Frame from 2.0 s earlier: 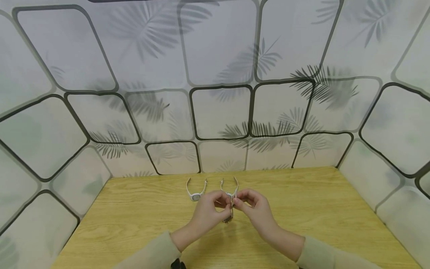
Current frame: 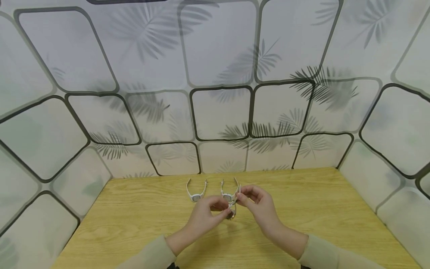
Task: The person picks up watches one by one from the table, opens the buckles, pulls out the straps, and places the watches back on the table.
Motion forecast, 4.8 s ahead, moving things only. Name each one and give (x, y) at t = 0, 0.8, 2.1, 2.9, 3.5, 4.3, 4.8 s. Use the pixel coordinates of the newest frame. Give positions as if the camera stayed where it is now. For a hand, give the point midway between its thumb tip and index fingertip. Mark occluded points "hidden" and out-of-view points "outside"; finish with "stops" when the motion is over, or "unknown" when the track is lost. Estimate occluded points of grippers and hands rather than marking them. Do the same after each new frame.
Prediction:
left hand: (231, 208) (230, 208) (230, 207) (228, 204) (226, 203) (224, 201) (224, 199)
right hand: (237, 194) (237, 193) (233, 202) (235, 201) (239, 199) (245, 195) (250, 193)

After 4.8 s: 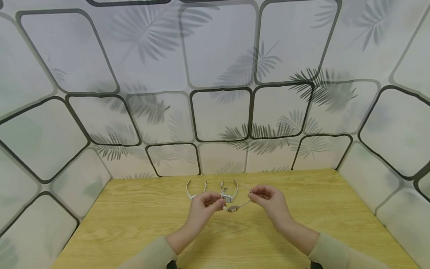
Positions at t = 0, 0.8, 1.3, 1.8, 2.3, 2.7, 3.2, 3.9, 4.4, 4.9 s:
round gold watch with pale strap: (233, 208) (241, 205) (249, 209) (257, 209) (261, 210) (261, 210) (262, 208) (262, 208) (263, 203) (263, 200)
left hand: (224, 200) (230, 196) (240, 201) (249, 203) (254, 203) (255, 202) (258, 201) (258, 203) (258, 197) (257, 194)
right hand: (250, 194) (258, 191) (264, 190) (268, 191) (271, 193) (272, 194) (272, 194) (271, 198) (272, 194) (272, 190)

